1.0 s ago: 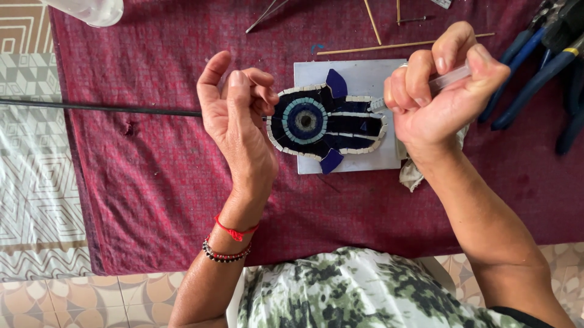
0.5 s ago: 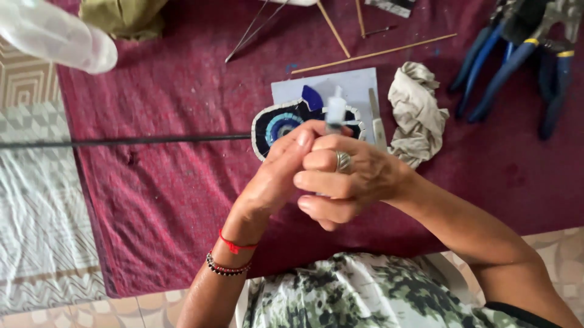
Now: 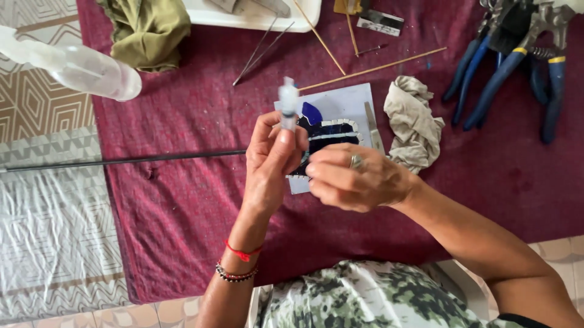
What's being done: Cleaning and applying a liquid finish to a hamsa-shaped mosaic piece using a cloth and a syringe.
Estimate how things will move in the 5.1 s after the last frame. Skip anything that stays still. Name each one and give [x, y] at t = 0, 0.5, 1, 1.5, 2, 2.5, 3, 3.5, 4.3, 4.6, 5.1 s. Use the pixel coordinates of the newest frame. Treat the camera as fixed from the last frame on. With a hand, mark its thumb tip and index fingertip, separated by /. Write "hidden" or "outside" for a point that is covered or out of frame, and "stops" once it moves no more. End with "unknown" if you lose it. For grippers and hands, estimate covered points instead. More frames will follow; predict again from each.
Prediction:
clear plastic syringe barrel: [288, 106] [298, 112] [334, 121] [345, 133] [343, 136] [347, 137] [348, 130] [354, 136] [334, 106] [327, 131] [321, 127]
crumpled off-white cloth: [412, 124] [405, 132] [405, 81] [381, 114] [375, 116] [385, 119] [383, 120] [386, 121] [425, 101] [431, 103] [431, 103]
left hand: [286, 134]/[292, 118] [294, 141]/[302, 112] [310, 152]/[320, 118] [316, 160]/[324, 133] [316, 158]/[314, 125] [320, 159]/[319, 128] [307, 145]/[319, 126] [314, 149]/[321, 127] [313, 150]/[309, 115] [318, 162]/[320, 137] [345, 172]/[334, 119]
right hand: [319, 192]/[308, 184] [397, 119]/[417, 92] [426, 78]/[419, 77] [380, 123]/[375, 105] [376, 118]/[373, 116] [379, 120]/[386, 119] [384, 111]/[387, 121] [399, 108]/[387, 117] [394, 97]/[431, 61] [341, 161]/[348, 137] [342, 147]/[314, 152]

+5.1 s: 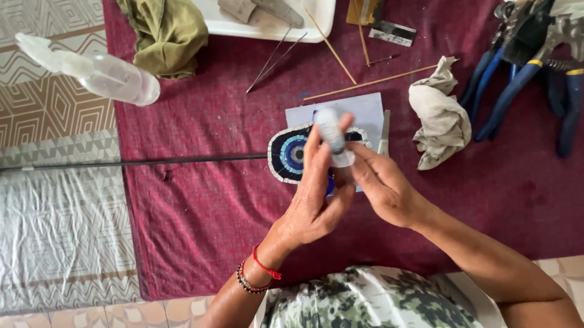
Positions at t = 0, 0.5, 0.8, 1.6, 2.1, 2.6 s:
clear plastic syringe barrel: [331, 134] [307, 153] [302, 155] [267, 136] [276, 112] [285, 100]
syringe plunger with dark rubber tip: hidden hidden hidden [372, 112] [389, 101] [396, 94]
left hand: [354, 179]/[344, 127] [320, 162]/[326, 144] [318, 164]/[320, 147] [281, 142]/[271, 117] [282, 125]/[268, 97] [286, 112]/[281, 106]
right hand: [351, 154]/[324, 158] [336, 172]/[322, 181] [334, 171]/[340, 191] [380, 126]/[366, 106] [385, 115]/[380, 106] [393, 109]/[385, 103]

